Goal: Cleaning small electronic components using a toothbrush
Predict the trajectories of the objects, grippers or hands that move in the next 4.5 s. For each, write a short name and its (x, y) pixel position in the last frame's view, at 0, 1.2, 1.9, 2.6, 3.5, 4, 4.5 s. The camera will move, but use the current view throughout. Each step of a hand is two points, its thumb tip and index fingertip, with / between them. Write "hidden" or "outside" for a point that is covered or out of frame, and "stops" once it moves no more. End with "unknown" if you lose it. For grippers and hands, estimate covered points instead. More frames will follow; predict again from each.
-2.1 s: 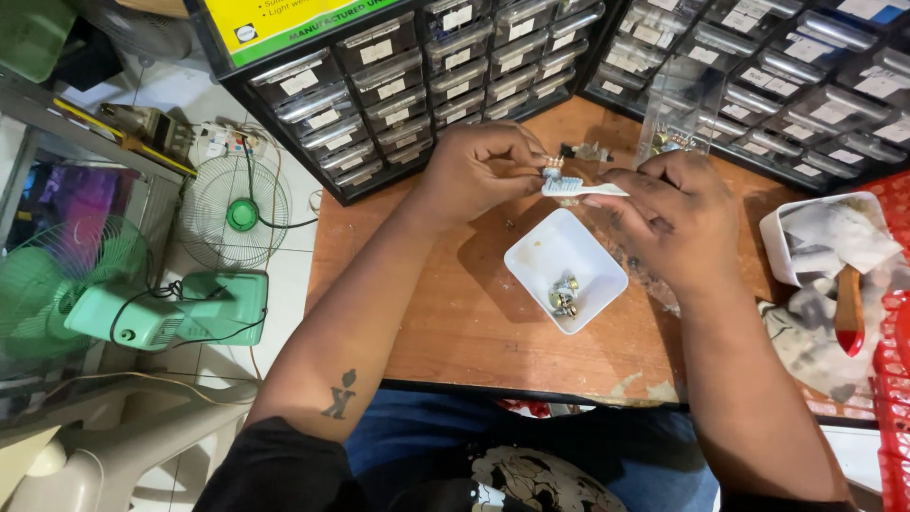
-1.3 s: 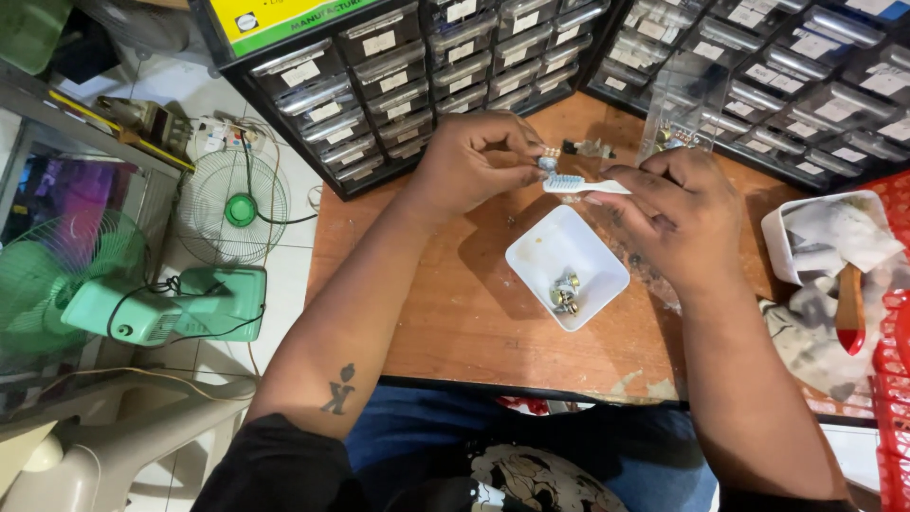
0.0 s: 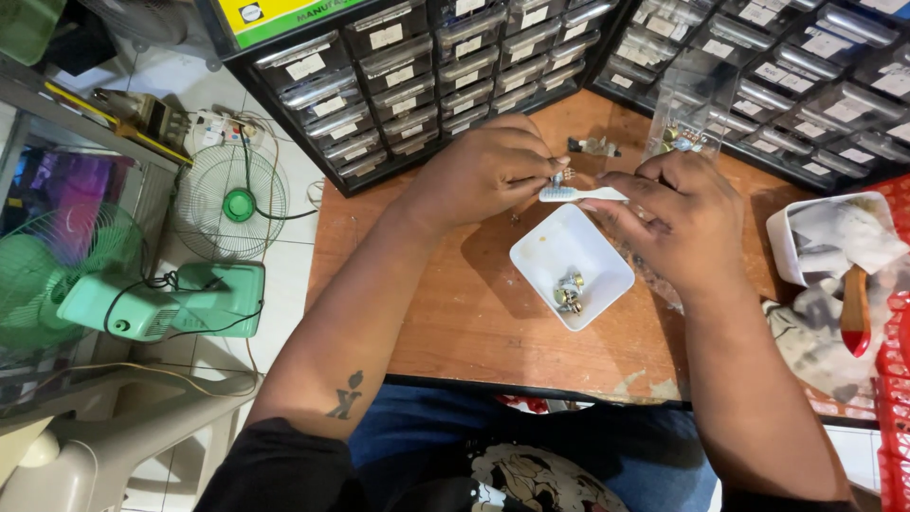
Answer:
white toothbrush with dark grip: (593, 193) (617, 146) (600, 142) (599, 144) (609, 154) stops
small metal potentiometer: (559, 175) (567, 140) (566, 134) (570, 139) (575, 149) (564, 119) (586, 159)
left hand: (549, 178)/(554, 176) (560, 143)/(572, 135) (553, 131)/(569, 131) (557, 132)/(573, 140) (566, 144)/(579, 152) (546, 123)/(566, 116) (573, 157)/(583, 153)
right hand: (591, 192)/(607, 176) (636, 152)/(631, 136) (610, 164)/(606, 140) (598, 172)/(602, 149) (607, 167)/(609, 166) stops

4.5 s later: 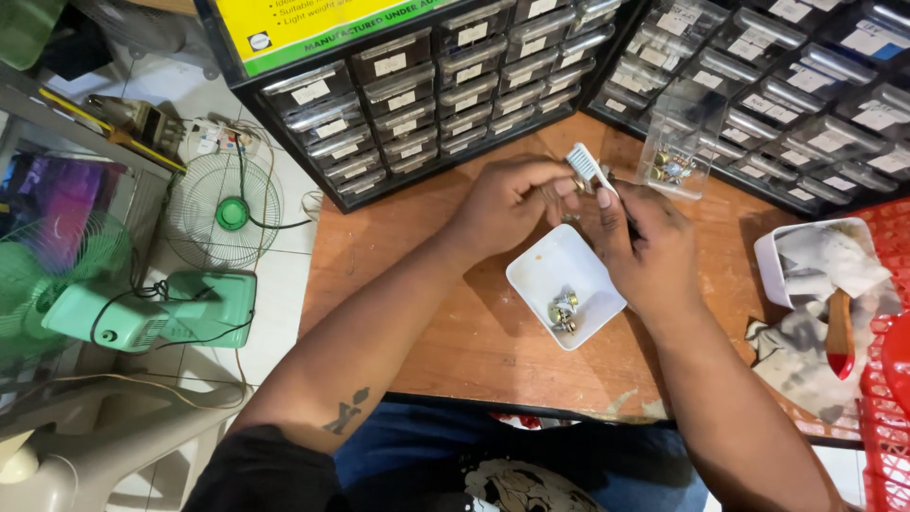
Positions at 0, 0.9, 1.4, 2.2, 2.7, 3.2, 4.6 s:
white toothbrush with dark grip: (601, 178) (609, 179) (608, 179) (654, 199) (728, 160) (560, 310) (651, 230)
left hand: (568, 181)/(578, 178) (565, 179)/(580, 172) (580, 181)/(586, 177) (575, 209)/(589, 200) (571, 195)/(583, 184) (569, 180)/(576, 170) (572, 183)/(586, 165)
right hand: (604, 194)/(603, 186) (602, 191)/(605, 188) (599, 190)/(604, 186) (614, 200)/(645, 191) (712, 159)/(731, 133) (568, 313)/(551, 285) (587, 218)/(600, 212)

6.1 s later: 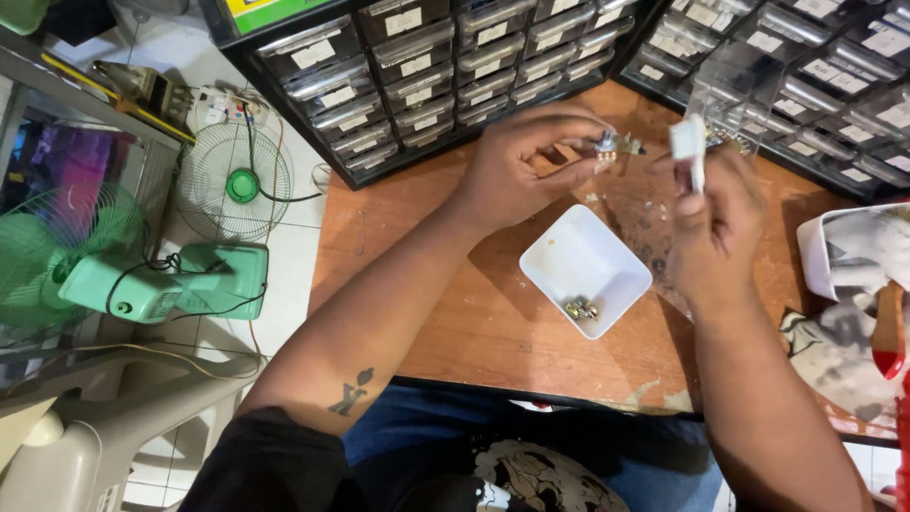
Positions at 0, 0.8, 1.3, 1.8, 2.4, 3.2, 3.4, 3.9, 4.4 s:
white toothbrush with dark grip: (695, 161) (642, 166) (632, 170) (627, 171) (627, 169) (627, 167) (626, 166) (631, 168) (635, 152)
small metal potentiometer: (606, 146) (588, 135) (589, 137) (594, 144) (593, 142) (592, 139) (592, 139) (589, 139) (604, 159)
left hand: (601, 164)/(610, 135) (594, 151)/(588, 123) (590, 152)/(596, 121) (585, 151)/(607, 125) (582, 145)/(612, 122) (588, 152)/(599, 126) (587, 153)/(596, 125) (592, 153)/(592, 131) (602, 172)/(599, 158)
right hand: (693, 201)/(655, 175) (637, 177)/(648, 158) (630, 182)/(638, 165) (624, 182)/(628, 167) (624, 180)/(631, 164) (624, 180)/(628, 162) (622, 181)/(626, 164) (630, 178)/(633, 165) (637, 174)/(636, 159)

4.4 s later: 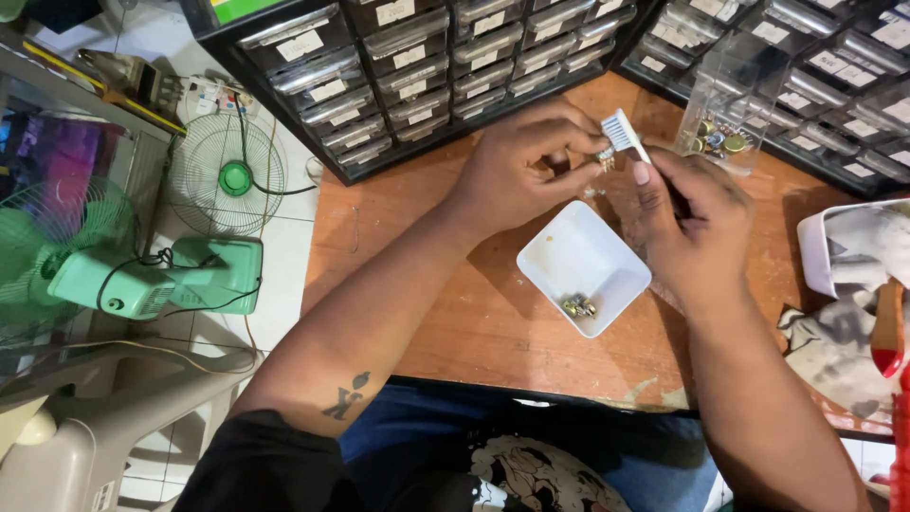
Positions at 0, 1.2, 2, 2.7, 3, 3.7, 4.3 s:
white toothbrush with dark grip: (637, 146) (641, 145) (641, 146) (640, 150) (639, 149) (633, 152) (625, 163)
small metal potentiometer: (606, 154) (601, 138) (595, 134) (603, 145) (604, 148) (596, 143) (583, 120)
left hand: (603, 167)/(601, 152) (594, 150)/(600, 126) (591, 150)/(596, 121) (600, 149)/(604, 140) (601, 153)/(602, 142) (587, 159)/(596, 129) (579, 137)/(587, 106)
right hand: (639, 169)/(638, 153) (641, 169)/(642, 156) (642, 168)/(642, 155) (635, 167)/(636, 158) (636, 166)/(635, 156) (631, 172)/(627, 159) (616, 180)/(631, 158)

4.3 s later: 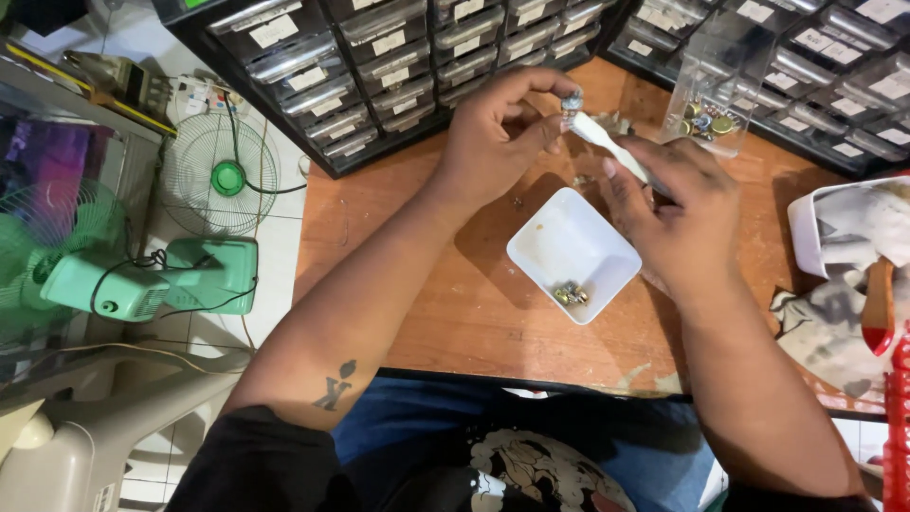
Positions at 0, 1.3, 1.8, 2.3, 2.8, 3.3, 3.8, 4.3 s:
small metal potentiometer: (570, 107) (576, 117) (570, 107) (579, 122) (576, 127) (576, 122) (578, 132) (575, 114)
left hand: (567, 124)/(573, 92) (574, 136)/(570, 58) (569, 128)/(561, 41) (573, 139)/(584, 108) (577, 141)/(578, 107) (576, 137)/(577, 106) (593, 154)/(587, 122) (577, 135)/(569, 99)
right hand: (605, 167)/(620, 144) (611, 162)/(620, 144) (608, 165)/(616, 148) (607, 165)/(612, 144) (608, 164)/(620, 146) (618, 154)/(619, 142) (617, 159)/(622, 143) (627, 160)/(629, 148)

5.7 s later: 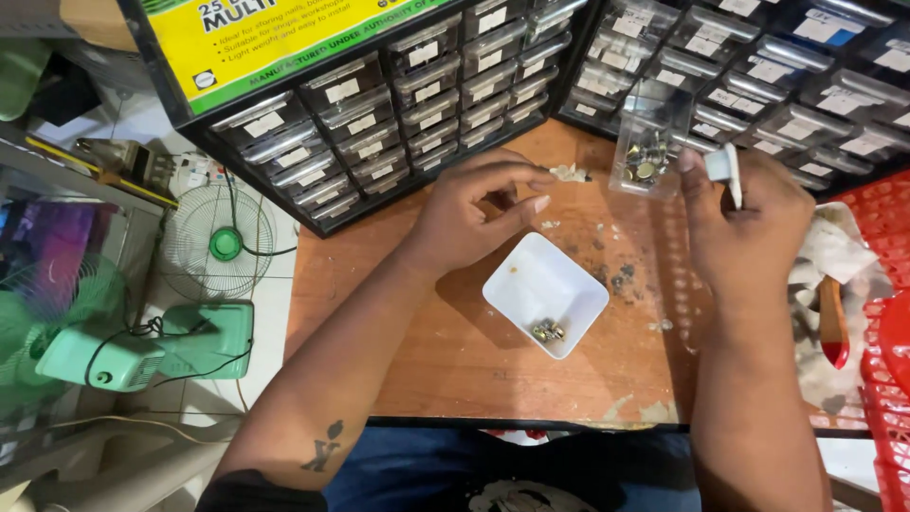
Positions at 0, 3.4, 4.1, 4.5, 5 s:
white toothbrush with dark grip: (732, 174) (606, 193) (586, 188) (586, 188) (596, 182)
left hand: (543, 200)/(550, 185) (524, 173)/(525, 182) (531, 173)/(545, 156) stops
right hand: (689, 153)/(711, 202) (598, 202)/(581, 195) (596, 197)/(596, 193) (595, 198)/(594, 188) (604, 189)/(604, 183)

